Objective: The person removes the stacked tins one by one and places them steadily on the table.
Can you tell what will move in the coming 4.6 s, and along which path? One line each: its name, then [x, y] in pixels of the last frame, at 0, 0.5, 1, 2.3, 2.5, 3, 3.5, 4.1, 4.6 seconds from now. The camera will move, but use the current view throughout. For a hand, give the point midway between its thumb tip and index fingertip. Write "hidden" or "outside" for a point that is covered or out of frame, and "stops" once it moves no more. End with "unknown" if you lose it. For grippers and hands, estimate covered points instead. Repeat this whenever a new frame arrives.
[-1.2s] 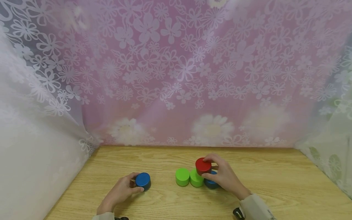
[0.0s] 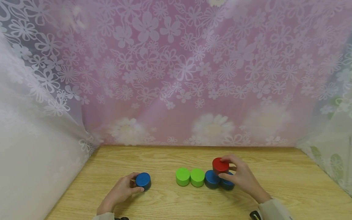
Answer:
red round tin: [221, 166] [226, 167] [233, 168] [243, 174] [243, 177] [243, 180] stops
blue round tin: [143, 181] [143, 181] [143, 181] [143, 181] [143, 181] [143, 181] [143, 181] [148, 180] [161, 177]
left hand: [148, 182] [147, 181] [148, 181] [147, 181] [148, 181] [147, 181] [145, 182] [150, 181] [161, 178]
right hand: [222, 167] [227, 167] [234, 169] [245, 177] [246, 180] [246, 185] [247, 173] stops

